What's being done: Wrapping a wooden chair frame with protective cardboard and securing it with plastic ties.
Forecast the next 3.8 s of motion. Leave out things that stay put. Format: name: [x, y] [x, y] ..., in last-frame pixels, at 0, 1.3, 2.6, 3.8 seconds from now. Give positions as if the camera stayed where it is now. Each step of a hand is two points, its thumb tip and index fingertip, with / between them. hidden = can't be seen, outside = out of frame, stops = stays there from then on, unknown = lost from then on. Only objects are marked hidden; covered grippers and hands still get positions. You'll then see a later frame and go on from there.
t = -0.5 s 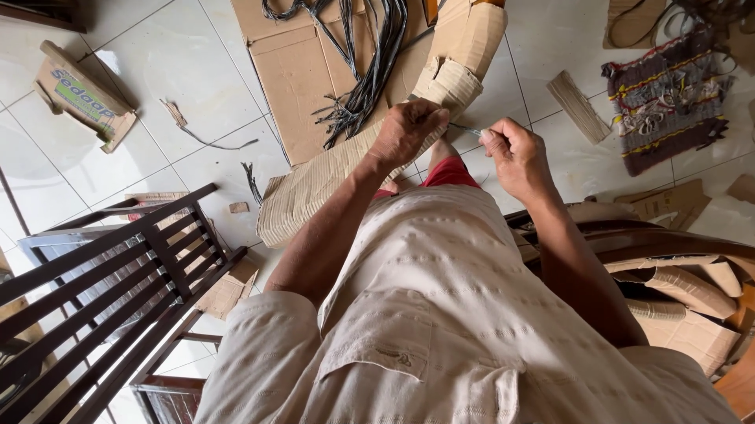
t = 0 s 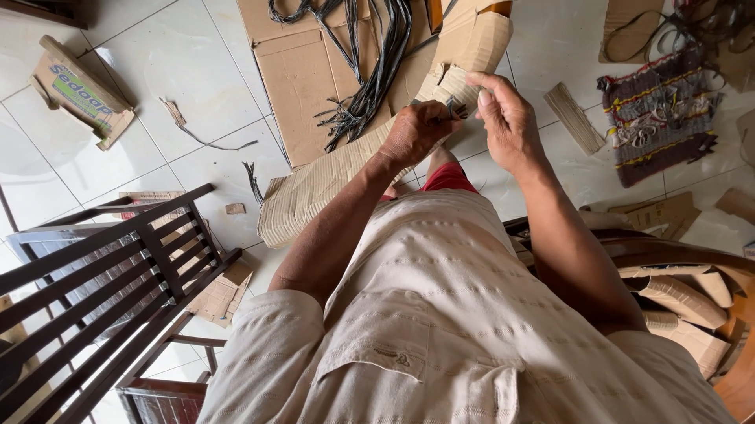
black plastic tie: [455, 110] [445, 111] [449, 122] [444, 123]
left hand: [458, 125]/[444, 131] [455, 107]/[450, 115] [439, 123]/[448, 89] [428, 135]/[427, 127]
right hand: [485, 94]/[467, 79] [460, 116]/[458, 119] [454, 127]/[452, 124] [472, 122]/[472, 125]

